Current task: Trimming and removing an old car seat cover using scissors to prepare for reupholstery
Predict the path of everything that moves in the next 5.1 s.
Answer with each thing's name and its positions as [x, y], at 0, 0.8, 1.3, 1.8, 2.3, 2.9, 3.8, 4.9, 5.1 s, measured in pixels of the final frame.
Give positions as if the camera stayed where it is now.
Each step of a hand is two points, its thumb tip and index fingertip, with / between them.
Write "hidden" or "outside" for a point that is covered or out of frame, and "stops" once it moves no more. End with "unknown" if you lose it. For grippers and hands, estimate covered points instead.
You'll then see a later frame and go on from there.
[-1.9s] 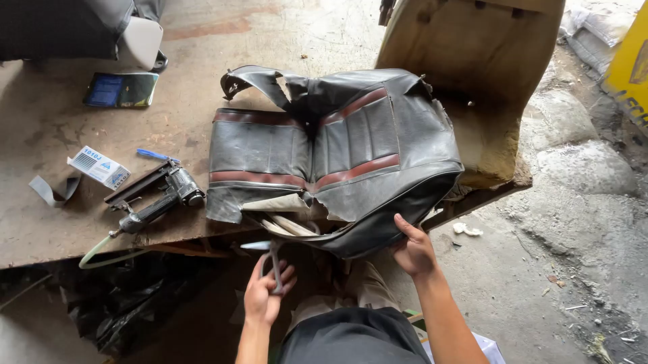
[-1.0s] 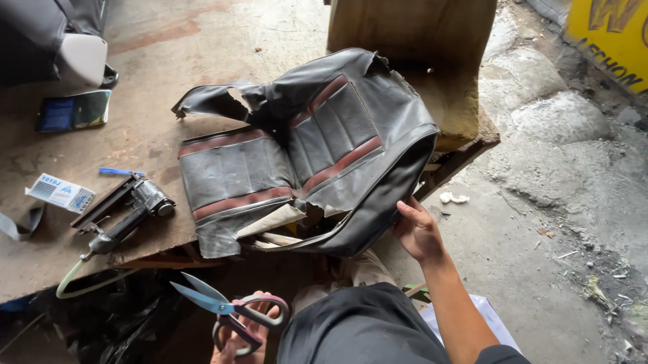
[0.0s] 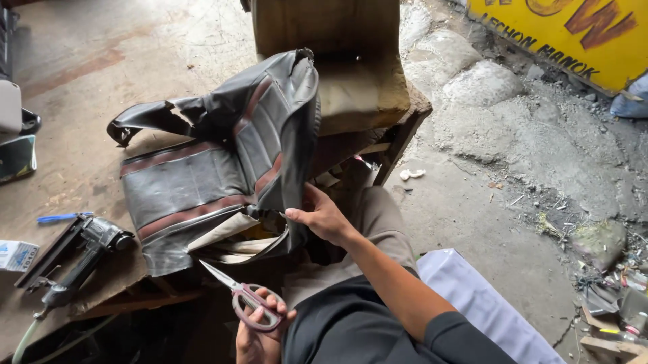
gray seat cover with red stripes: [233, 167] [274, 180] [286, 168] [280, 172] [284, 169] [287, 167] stops
scissors with pink-gray handles: [241, 291] [312, 292] [309, 279] [320, 263] [328, 250] [321, 250] [318, 260] [323, 253] [324, 251]
left hand: [259, 310]/[264, 292] [320, 325]/[313, 299] [317, 307]/[305, 286] [325, 272]/[313, 270] [327, 272]/[327, 260] [319, 268]/[313, 254] [314, 279]/[310, 266] [320, 268]/[320, 256] [321, 269]/[320, 257]
right hand: [286, 212]/[284, 191] [365, 207]/[355, 207] [356, 224]/[346, 215] [359, 225]/[348, 220] [356, 217]/[350, 212] [355, 216]/[347, 215] stops

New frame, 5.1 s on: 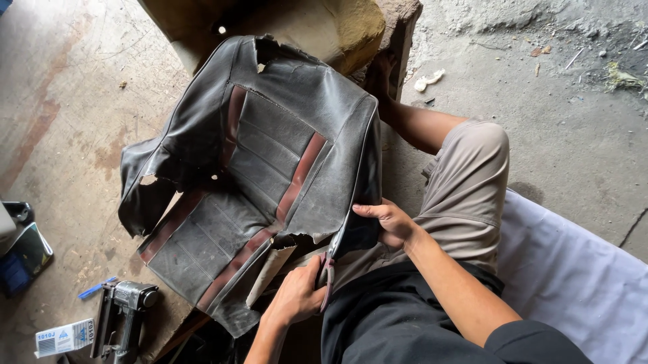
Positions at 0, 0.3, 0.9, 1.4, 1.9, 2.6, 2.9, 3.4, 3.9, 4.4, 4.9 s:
gray seat cover with red stripes: [255, 182] [256, 183] [258, 177] [263, 177] [264, 174] [263, 180] [262, 180] [263, 182] [264, 183] [264, 184] [270, 185]
scissors with pink-gray handles: [329, 261] [331, 258] [336, 254] [338, 252] [337, 247] [347, 241] [345, 240] [348, 235] [350, 228] [350, 228] [357, 226]
left hand: [330, 284]/[327, 268] [332, 281]/[331, 261] [337, 277]/[334, 256] [341, 276]/[338, 252] [343, 274]/[333, 261] [350, 264]/[344, 248] [354, 264]/[345, 245] [356, 255]/[342, 248] [362, 249]/[339, 250] [358, 248]/[339, 249] [363, 249]/[345, 249]
right hand: [353, 209]/[347, 211] [354, 210]/[348, 210] [357, 209]/[348, 211] [370, 198]/[359, 207] [372, 189]/[358, 174] [366, 192]/[357, 188] [362, 190]/[356, 182] [360, 190]/[356, 188] [360, 194]/[356, 187] [363, 203]/[358, 195] [374, 170]/[372, 155]

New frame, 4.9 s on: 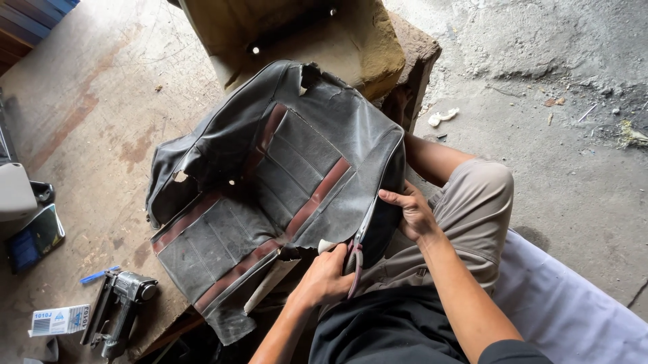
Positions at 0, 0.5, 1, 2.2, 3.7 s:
scissors with pink-gray handles: [357, 246] [358, 245] [361, 242] [366, 238] [251, 296]
left hand: [361, 269]/[343, 267] [363, 264]/[348, 259] [365, 258]/[345, 260] [371, 256]/[347, 258] [276, 305]/[262, 296]
right hand: [380, 194]/[379, 179] [379, 195]/[382, 189] [380, 203]/[383, 194] [385, 197]/[390, 192] [417, 178]/[405, 155]

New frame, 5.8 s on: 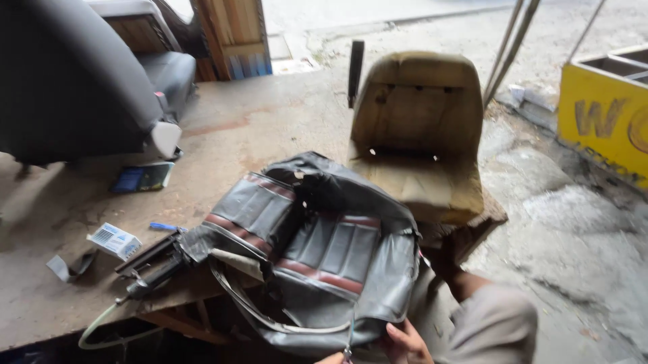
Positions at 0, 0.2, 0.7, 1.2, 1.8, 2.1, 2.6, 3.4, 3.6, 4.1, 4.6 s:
gray seat cover with red stripes: [309, 253] [311, 251] [322, 241] [323, 240] [330, 237] [336, 237] [340, 244] [350, 246] [348, 247] [346, 251] [354, 250]
scissors with pink-gray handles: [349, 346] outside outside outside [336, 356] [335, 350] [340, 340] [346, 333] [347, 331] [357, 329] [362, 328]
left hand: outside/[336, 356] outside outside outside outside/[323, 360] [332, 361]/[319, 351] [335, 349]/[327, 336] [342, 333]/[332, 325] [340, 337]/[337, 324] [351, 326]/[344, 319] [356, 323]/[347, 316]
right hand: [388, 328]/[380, 308] [391, 332]/[384, 314] [388, 337]/[382, 316] [387, 339]/[381, 320] [392, 337]/[380, 319] [397, 336]/[381, 315] [400, 340]/[385, 323] [402, 341]/[388, 318] [396, 345]/[387, 321] [388, 352]/[387, 325] [390, 351]/[392, 322]

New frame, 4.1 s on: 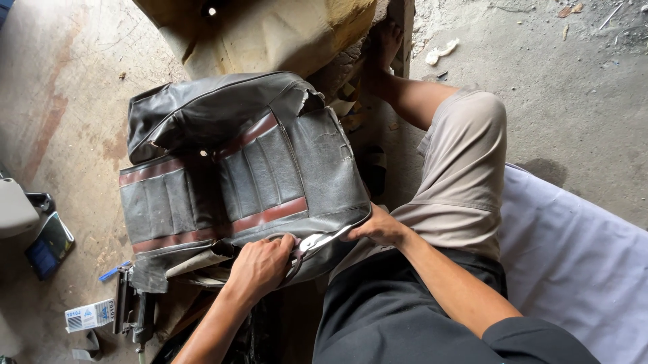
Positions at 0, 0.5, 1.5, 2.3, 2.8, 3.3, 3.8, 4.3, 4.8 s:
scissors with pink-gray handles: [304, 247] [307, 244] [313, 248] [313, 274] [322, 285] [328, 300] [337, 296] [337, 299] [336, 304]
left hand: [295, 251]/[287, 248] [297, 247]/[287, 245] [303, 252]/[290, 255] [302, 299]/[294, 286] [323, 304]/[308, 302] [330, 321]/[319, 321] [332, 320]/[323, 316] [336, 320]/[330, 313] [338, 324]/[332, 322]
right hand: [345, 240]/[337, 208] [342, 243]/[337, 208] [346, 246]/[345, 192] [338, 250]/[341, 211] [361, 234]/[351, 217] [362, 250]/[347, 238] [369, 251]/[347, 243] [359, 253]/[345, 248] [350, 259]/[343, 254]

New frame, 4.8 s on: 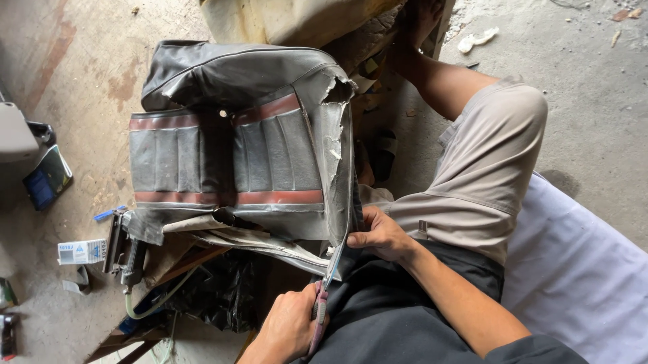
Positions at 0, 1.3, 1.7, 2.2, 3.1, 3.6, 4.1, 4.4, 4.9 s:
gray seat cover with red stripes: [245, 155] [242, 155] [241, 156] [240, 154] [239, 155] [238, 157] [238, 157] [237, 158] [224, 162]
scissors with pink-gray handles: [326, 283] [324, 272] [327, 266] [324, 258] [324, 255] [320, 250] [316, 241] [313, 234] [313, 232]
left hand: [325, 303]/[318, 300] [325, 294]/[323, 282] [327, 294]/[320, 291] [327, 281]/[319, 274] [330, 267]/[319, 262] [324, 262]/[311, 253] [318, 250]/[305, 246] [317, 244]/[301, 236] [310, 257]/[297, 247]
right hand: [348, 242]/[341, 235] [336, 247]/[328, 231] [341, 225]/[333, 213] [334, 233]/[328, 225] [331, 242]/[326, 235] [323, 250]/[321, 243] [321, 254]/[316, 244] [322, 255]/[321, 246] [324, 254]/[323, 234]

